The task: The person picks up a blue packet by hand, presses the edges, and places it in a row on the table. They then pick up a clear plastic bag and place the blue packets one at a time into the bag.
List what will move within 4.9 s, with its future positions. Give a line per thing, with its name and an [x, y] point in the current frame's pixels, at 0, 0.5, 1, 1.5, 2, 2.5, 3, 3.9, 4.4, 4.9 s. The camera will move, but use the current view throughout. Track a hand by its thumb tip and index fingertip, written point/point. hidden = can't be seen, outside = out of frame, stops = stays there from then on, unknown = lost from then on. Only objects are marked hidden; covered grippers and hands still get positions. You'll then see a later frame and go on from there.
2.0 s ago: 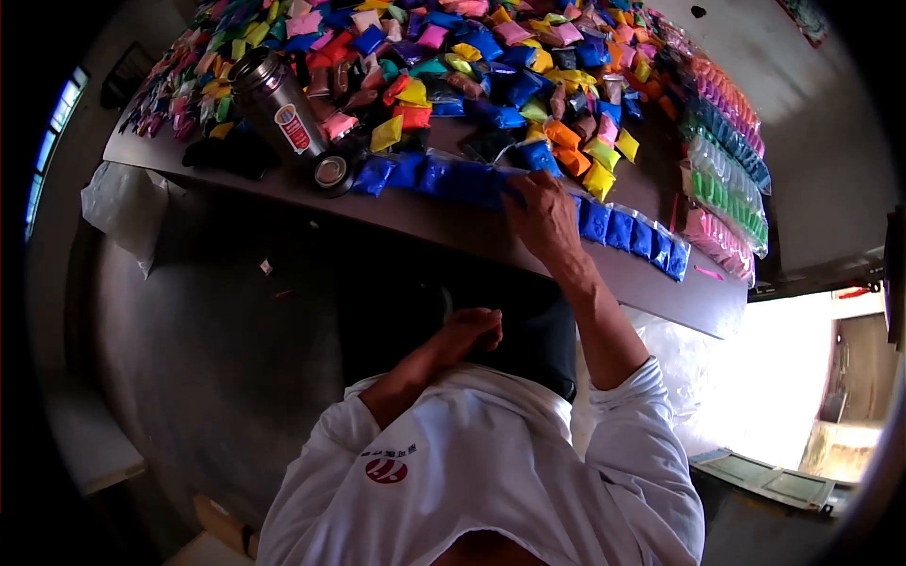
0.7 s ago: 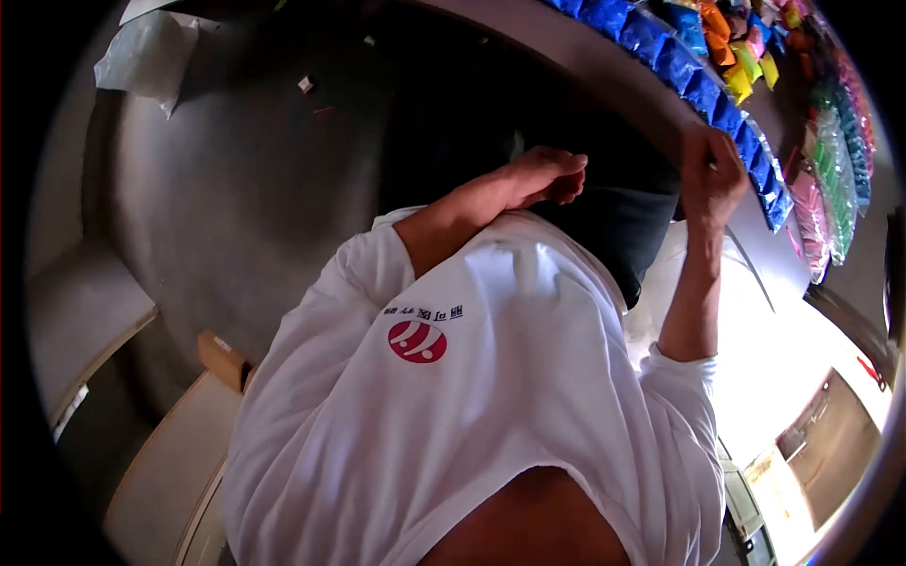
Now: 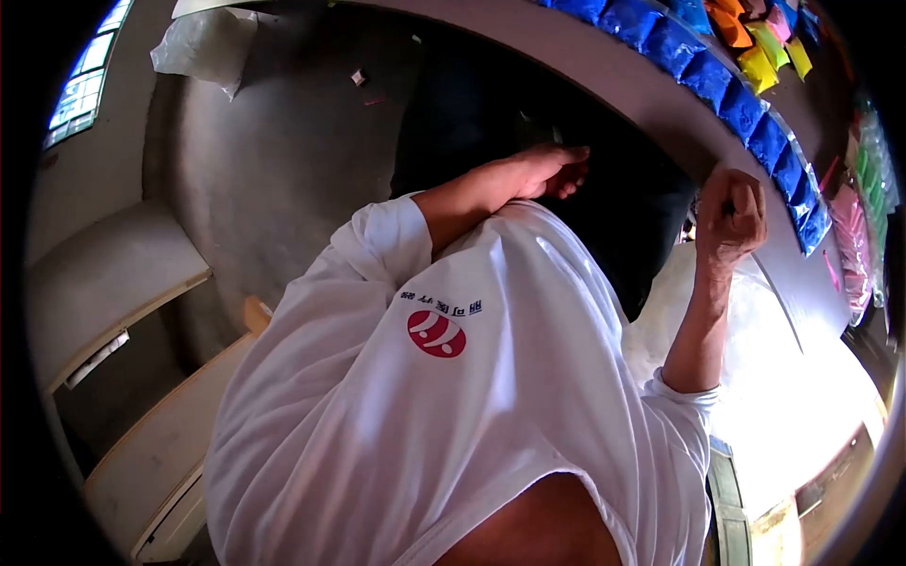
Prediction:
left hand: [589, 149]/[582, 169] [587, 151]/[581, 168] [588, 145]/[579, 162] [594, 175]/[584, 192] [589, 161]/[582, 179] [593, 163]/[583, 179] [589, 159]/[580, 177] stops
right hand: [721, 168]/[724, 190] [749, 182]/[757, 172] [739, 171]/[736, 185] [730, 153]/[736, 173] [640, 105]/[650, 126] [727, 215]/[749, 213] [797, 227]/[821, 225] [719, 134]/[756, 110] [670, 91]/[706, 62] [608, 52]/[640, 16]

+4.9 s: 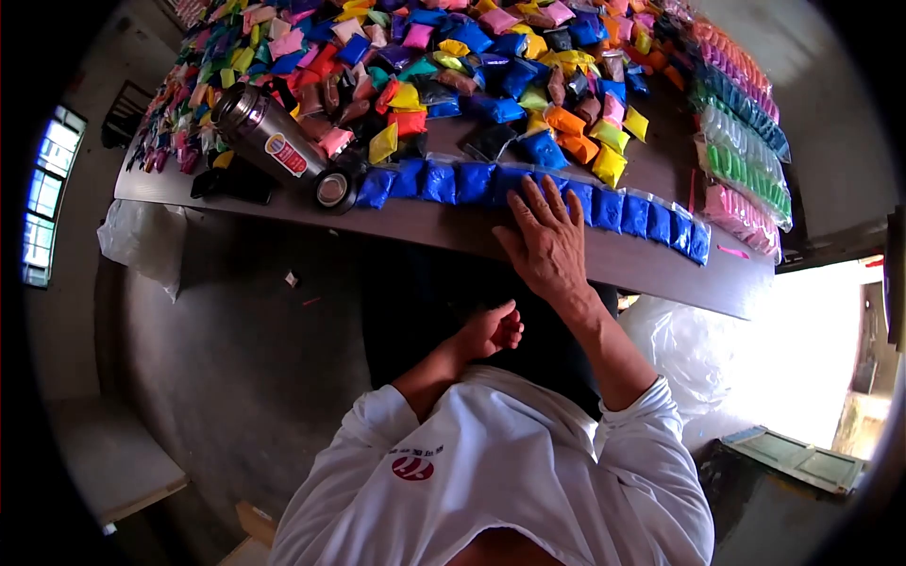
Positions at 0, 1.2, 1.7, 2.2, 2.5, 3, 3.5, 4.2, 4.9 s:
clear plastic bag: hidden hidden hidden [645, 308] [563, 325] [550, 333] [552, 330] [553, 321] [553, 336]
left hand: [511, 301]/[514, 317] [514, 300]/[513, 314] [517, 299]/[513, 313] [503, 292]/[518, 321] [459, 296]/[503, 316] [478, 304]/[495, 301] [447, 280]/[497, 296] [455, 288]/[470, 318] [453, 294]/[459, 331]
right hand: [504, 229]/[516, 190] [729, 359]/[739, 363] [792, 405]/[792, 395] [700, 362]/[686, 343] [643, 345]/[625, 336] [649, 348]/[627, 349] [625, 323]/[623, 318] [645, 302]/[638, 272] [680, 306]/[672, 304]

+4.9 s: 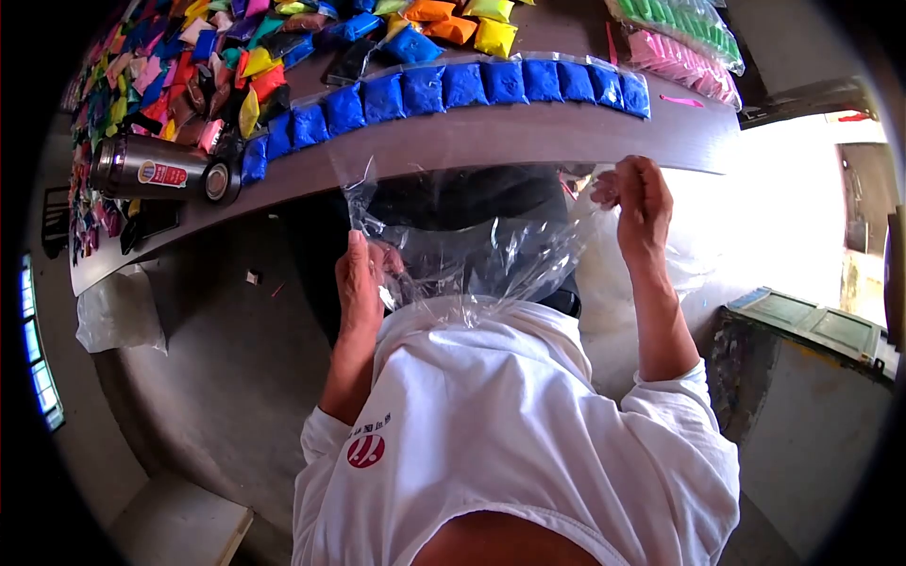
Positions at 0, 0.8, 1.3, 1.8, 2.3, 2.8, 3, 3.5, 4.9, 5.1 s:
clear plastic bag: [474, 241] [473, 240] [485, 241] [492, 243] [488, 234] [502, 227] [505, 234] [513, 250] [528, 240] [519, 236]
left hand: [349, 232]/[376, 268] [378, 230]/[410, 262] [400, 234]/[416, 266] [417, 225]/[432, 258] [422, 223]/[434, 253] [435, 230]/[440, 252] [438, 229]/[444, 249] [457, 259]/[455, 253] [460, 233]/[466, 240] [447, 229]/[456, 236]
right hand: [626, 167]/[615, 167] [514, 280]/[522, 248] [551, 226]/[550, 230] [495, 254]/[498, 248] [506, 246]/[498, 265] [501, 275]/[501, 274] [487, 290]/[474, 274] [468, 274]/[475, 272] [559, 265]/[552, 266] [527, 264]/[517, 263]

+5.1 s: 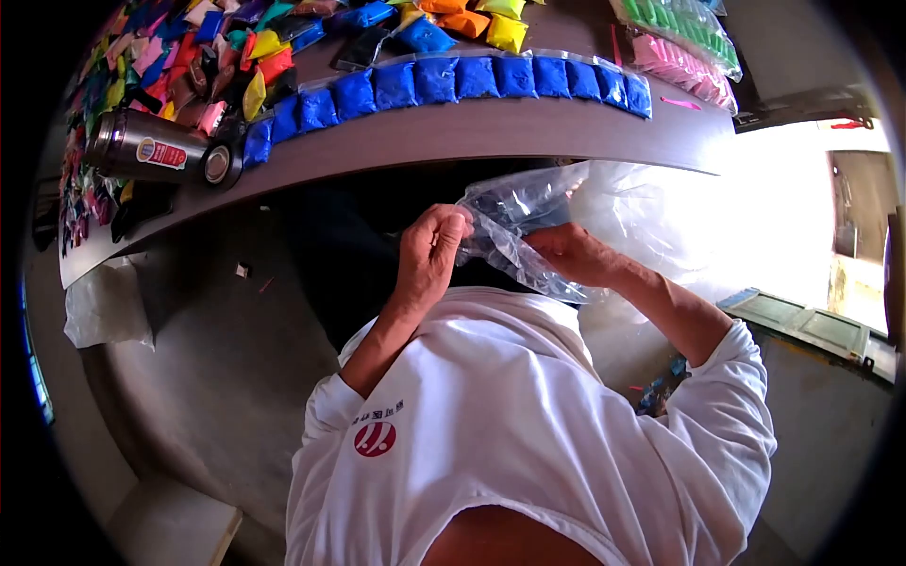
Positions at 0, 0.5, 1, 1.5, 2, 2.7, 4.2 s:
clear plastic bag: [527, 226] [525, 230] [524, 214] [542, 223] [550, 229] [547, 225] [531, 211]
pair of blue packets: [627, 92] [627, 92] [627, 92] [627, 92] [632, 94] [651, 103] [720, 126]
left hand: [459, 217]/[466, 225] [460, 214]/[464, 220] [466, 225]/[467, 230] [464, 235]/[469, 250] [461, 238]/[464, 253] [459, 239]/[465, 256] [458, 207]/[464, 226]
right hand: [533, 255]/[522, 254] [497, 250]/[479, 250] [477, 282]/[469, 261] [551, 232]/[537, 226] [642, 95]/[655, 107] [652, 104]/[658, 105] [746, 119]/[727, 96]

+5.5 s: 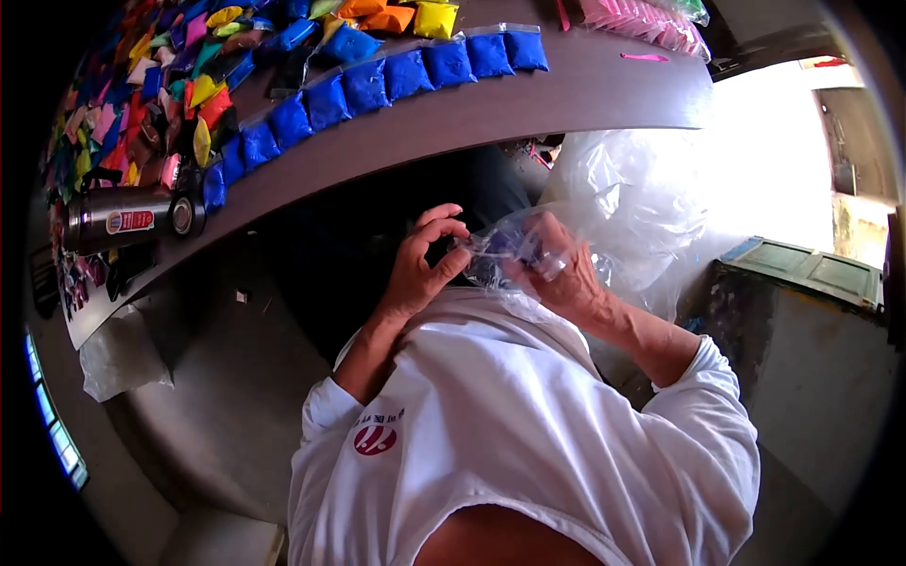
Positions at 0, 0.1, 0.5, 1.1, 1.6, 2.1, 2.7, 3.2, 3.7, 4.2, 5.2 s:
clear plastic bag: [524, 248] [523, 247] [522, 200] [521, 211] [505, 218] [481, 213] [482, 212] [475, 208] stops
pair of blue packets: [521, 248] [506, 249] [497, 231] [480, 237] [462, 237] [450, 236] [448, 245] [437, 235] stops
pair of blue packets: [508, 52] [508, 52] [508, 52] [508, 52] [508, 52] [508, 52] [508, 52] [508, 52] [508, 52] [508, 52] [491, 58]
left hand: [471, 258]/[462, 234] [461, 267]/[456, 248] [471, 249]/[461, 216] [453, 238]/[459, 215] [435, 239]/[442, 225] [412, 236]/[423, 222] [417, 243]/[428, 226] [416, 241]/[417, 222] [412, 242]/[417, 227] [407, 244]/[419, 229] [405, 245]/[416, 232]
right hand: [510, 259]/[526, 234] [503, 256]/[514, 224] [496, 237]/[507, 208] [491, 269]/[484, 225] [473, 255]/[462, 216] [468, 249]/[451, 220] [458, 262]/[441, 221] [451, 245]/[431, 212] [462, 251]/[452, 219] [596, 50]/[571, 44] [488, 64]/[479, 29]

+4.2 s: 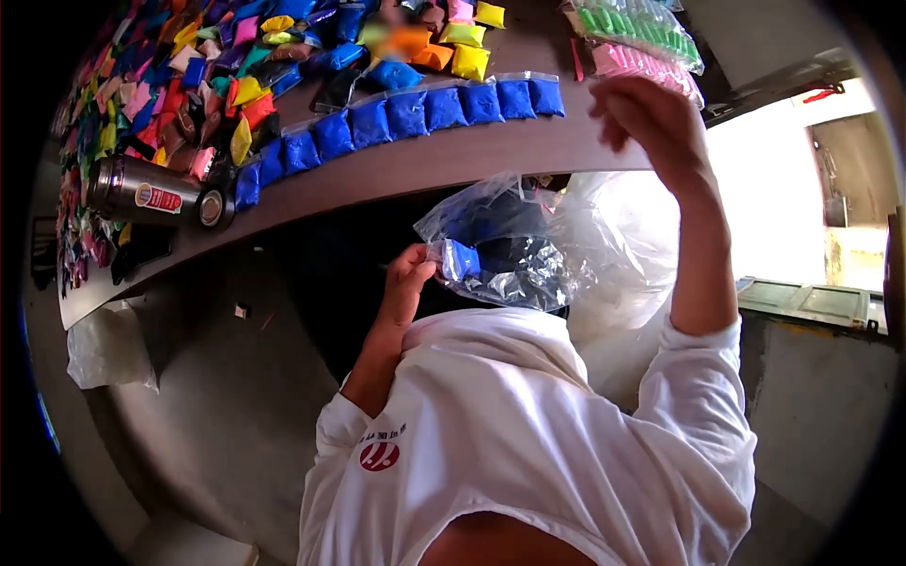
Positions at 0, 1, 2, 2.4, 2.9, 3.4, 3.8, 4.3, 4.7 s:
clear plastic bag: [498, 245] [494, 241] [498, 243] [501, 239] [501, 236] [503, 239] [508, 247] [462, 146] [481, 126]
pair of blue packets: [459, 260] [461, 259] [469, 264] [470, 271] [466, 265] [470, 263] [472, 267] [410, 178] [403, 172]
pair of blue packets: [531, 98] [517, 102] [535, 249] [500, 262] [490, 261] [498, 256] [495, 260] [445, 164] [434, 163]
left hand: [430, 264]/[440, 252] [428, 265]/[439, 254] [443, 272]/[450, 254] [453, 276]/[454, 267] [446, 272]/[451, 253] [446, 272]/[452, 259] [451, 272]/[456, 262] [378, 184]/[386, 180] [370, 163]/[376, 164]
right hand: [614, 99]/[594, 94] [516, 107]/[509, 74] [521, 255]/[537, 226] [496, 259]/[518, 236] [500, 281]/[499, 244] [515, 270]/[511, 234] [506, 276]/[498, 237] [455, 188]/[458, 146] [447, 184]/[442, 147]

